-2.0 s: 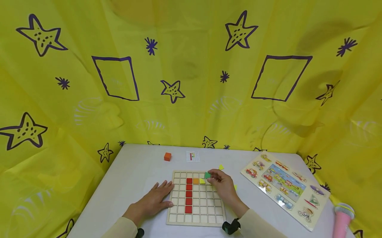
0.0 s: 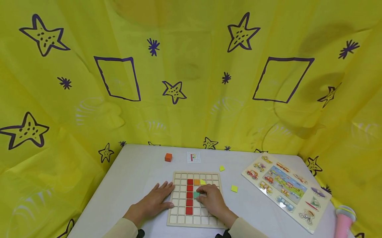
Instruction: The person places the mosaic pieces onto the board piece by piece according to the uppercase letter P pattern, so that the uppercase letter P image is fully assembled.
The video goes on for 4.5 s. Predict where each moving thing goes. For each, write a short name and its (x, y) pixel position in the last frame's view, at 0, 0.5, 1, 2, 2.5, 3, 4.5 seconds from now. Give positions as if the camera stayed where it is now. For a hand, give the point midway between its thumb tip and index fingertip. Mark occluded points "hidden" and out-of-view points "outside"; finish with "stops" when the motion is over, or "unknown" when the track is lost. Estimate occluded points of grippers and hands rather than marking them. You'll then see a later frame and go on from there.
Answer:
right hand: (199, 196) (198, 196) (199, 195) (210, 182) (219, 173) (224, 163) (227, 173)

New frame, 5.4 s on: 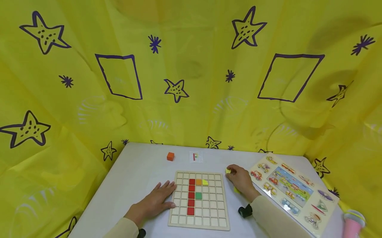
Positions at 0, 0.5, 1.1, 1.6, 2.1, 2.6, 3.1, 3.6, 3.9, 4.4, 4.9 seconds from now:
yellow quarter-circle mosaic tile: (228, 171) (225, 172) (220, 177) (213, 184) (206, 193) (206, 195) stops
right hand: (230, 173) (227, 173) (222, 179) (214, 185) (207, 195) (206, 197) (206, 198) (207, 192) (209, 190) (234, 187) (242, 192)

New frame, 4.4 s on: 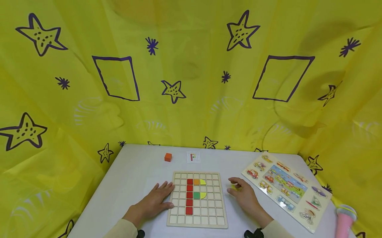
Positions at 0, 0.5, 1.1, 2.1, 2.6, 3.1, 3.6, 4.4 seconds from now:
yellow square mosaic tile: (233, 188) (232, 189) (232, 189) (226, 180) (217, 178) (209, 178) (203, 184) (203, 188)
right hand: (231, 186) (239, 190) (237, 190) (231, 181) (222, 179) (213, 179) (207, 186) (207, 189)

